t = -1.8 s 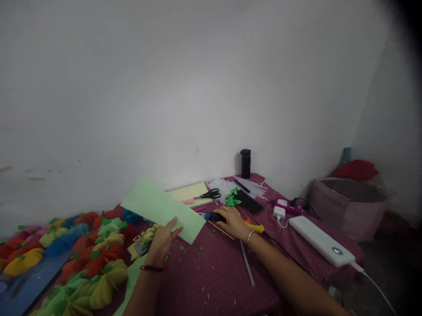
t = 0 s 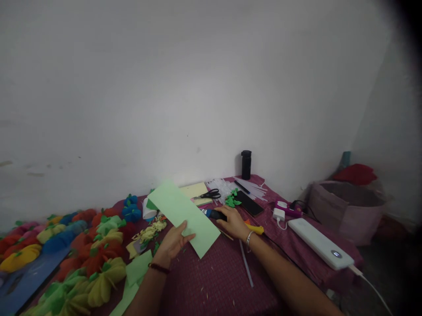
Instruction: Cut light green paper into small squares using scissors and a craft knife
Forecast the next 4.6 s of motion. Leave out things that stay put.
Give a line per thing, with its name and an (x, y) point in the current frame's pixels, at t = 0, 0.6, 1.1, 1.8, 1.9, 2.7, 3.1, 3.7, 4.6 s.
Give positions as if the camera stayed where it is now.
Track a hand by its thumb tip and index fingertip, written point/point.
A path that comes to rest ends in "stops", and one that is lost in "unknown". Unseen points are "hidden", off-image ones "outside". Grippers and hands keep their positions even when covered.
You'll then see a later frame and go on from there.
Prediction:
light green paper sheet: (184, 217) (188, 218) (185, 218) (187, 223) (188, 224) (192, 226) (194, 226) (195, 228) (187, 233)
blue and black craft knife: (215, 214) (215, 213) (215, 212) (215, 213) (215, 213) (216, 214) (217, 212) (217, 210) (206, 213)
left hand: (189, 222)/(190, 219) (194, 226)/(196, 223) (182, 216)/(183, 216) (184, 220)/(184, 221) (185, 220)/(185, 221) unknown
right hand: (218, 221)/(213, 211) (219, 219)/(215, 209) (219, 219)/(214, 208) (219, 219)/(214, 209) (219, 220)/(213, 209) (217, 221)/(212, 209) (221, 219)/(215, 209) (220, 218)/(215, 207) (209, 220)/(205, 210)

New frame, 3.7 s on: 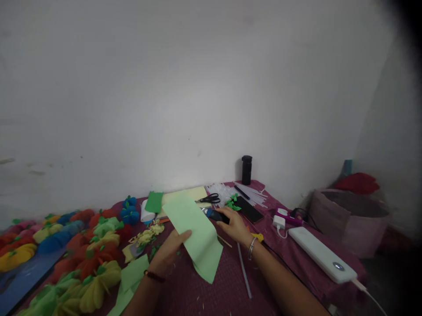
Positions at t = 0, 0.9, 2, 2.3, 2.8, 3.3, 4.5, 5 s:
light green paper sheet: (194, 233) (186, 237) (185, 242) (187, 243) (191, 246) (191, 246) (189, 247) (194, 250)
light green paper strip: hidden hidden hidden hidden hidden hidden (214, 265) (187, 235)
blue and black craft knife: (216, 215) (206, 218) (206, 219) (205, 220) (206, 219) (207, 218) (217, 219) (211, 221)
left hand: (190, 229)/(193, 230) (172, 217)/(171, 215) (170, 218)/(170, 221) (174, 218)/(173, 219) (179, 219)/(179, 216) (180, 220)/(180, 217) (179, 220)/(178, 214) (185, 224)/(185, 217)
right hand: (219, 223)/(215, 211) (208, 225)/(204, 214) (208, 227)/(204, 216) (208, 228)/(204, 217) (208, 226)/(205, 216) (209, 224)/(207, 214) (222, 223)/(220, 216) (208, 225)/(205, 209)

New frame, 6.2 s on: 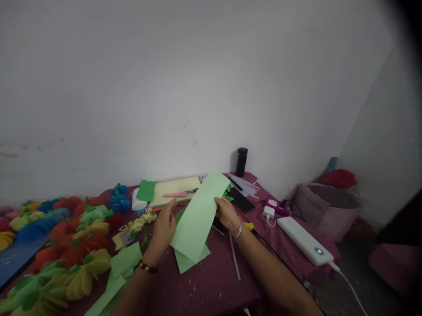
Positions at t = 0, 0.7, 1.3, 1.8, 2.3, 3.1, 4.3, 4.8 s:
light green paper sheet: (200, 216) (205, 241) (208, 229) (215, 236) (194, 221) (198, 219) (195, 226) (198, 227)
left hand: (175, 215)/(175, 199) (193, 228)/(202, 226) (211, 247)/(221, 249) (216, 259)/(230, 260) (188, 217)/(187, 212) (193, 221)/(190, 225) (181, 216)/(179, 223) (182, 215)/(179, 212)
right hand: (213, 198)/(212, 198) (207, 210)/(208, 208) (211, 204)/(209, 204) (213, 205)/(210, 202) (205, 207)/(202, 205) (209, 206)/(211, 209) (208, 211)/(210, 215) (207, 211)/(211, 214)

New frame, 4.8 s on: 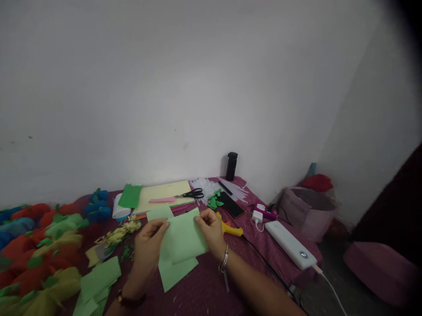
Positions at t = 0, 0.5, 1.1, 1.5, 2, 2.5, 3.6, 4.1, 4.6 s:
light green paper sheet: (185, 236) (185, 236) (181, 241) (182, 265) (177, 227) hidden hidden hidden (142, 211)
blue and black craft knife: hidden hidden hidden (199, 221) (199, 221) (199, 221) (196, 218) (184, 227) (185, 228)
left hand: (168, 223)/(165, 220) (168, 226)/(167, 227) (165, 224)/(163, 223) (180, 244)/(174, 252) (161, 221)/(156, 235) unknown
right hand: (196, 218)/(199, 221) (196, 217)/(200, 221) (193, 221)/(196, 223) (183, 238)/(185, 240) (191, 228)/(186, 219) (200, 210)/(200, 216) (202, 225)/(198, 217) (187, 231)/(185, 234) (187, 231)/(186, 235)

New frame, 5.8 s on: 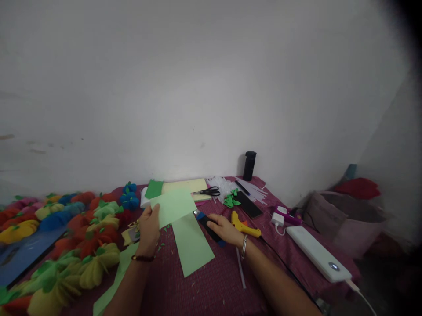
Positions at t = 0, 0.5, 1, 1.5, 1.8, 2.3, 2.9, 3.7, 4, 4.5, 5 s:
light green paper sheet: (173, 206) (171, 209) (171, 208) (174, 208) (175, 208) (179, 210) (176, 209) (182, 215) (181, 214) (174, 215) (190, 242)
blue and black craft knife: (207, 225) (206, 227) (207, 227) (206, 226) (206, 225) (206, 232) (208, 225) (211, 227) (211, 224) (214, 220) (202, 219)
left hand: (161, 206)/(161, 207) (159, 205)/(159, 205) (159, 206)/(160, 205) (164, 207)/(163, 212) (162, 206)/(162, 210) (168, 208)/(168, 211) (163, 207)/(164, 205) (171, 209)/(169, 211) (169, 209)/(167, 214) (163, 209)/(163, 209) (182, 220)/(184, 223)
right hand: (207, 223)/(207, 228) (206, 226)/(208, 230) (206, 225)/(207, 229) (204, 224)/(204, 227) (204, 223)/(205, 226) (202, 224)/(201, 227) (205, 221)/(208, 225) (205, 220)/(207, 224) (208, 218)/(209, 222) (215, 216)/(214, 221) (208, 213)/(204, 214)

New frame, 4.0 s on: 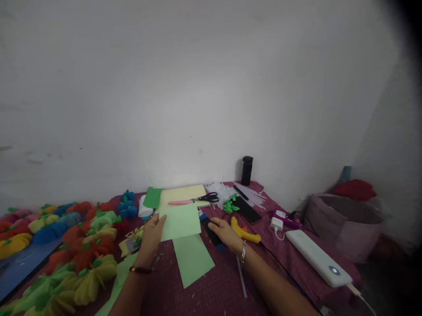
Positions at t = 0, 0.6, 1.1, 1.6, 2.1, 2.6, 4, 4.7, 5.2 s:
light green paper sheet: (179, 221) (173, 223) (189, 251) (193, 224) (194, 225) (195, 230) (198, 229) (194, 229) (186, 223)
blue and black craft knife: (210, 231) (213, 227) (200, 226) hidden hidden hidden hidden hidden hidden
left hand: (167, 217)/(166, 222) (162, 217)/(162, 217) (180, 228)/(183, 231) unknown
right hand: (207, 225)/(208, 229) (214, 223)/(213, 228) (207, 220)/(203, 221) (200, 221)/(202, 224) (211, 212)/(205, 215) (206, 221)/(200, 222) (207, 218)/(205, 214) (199, 228)/(198, 227) (200, 222)/(201, 222)

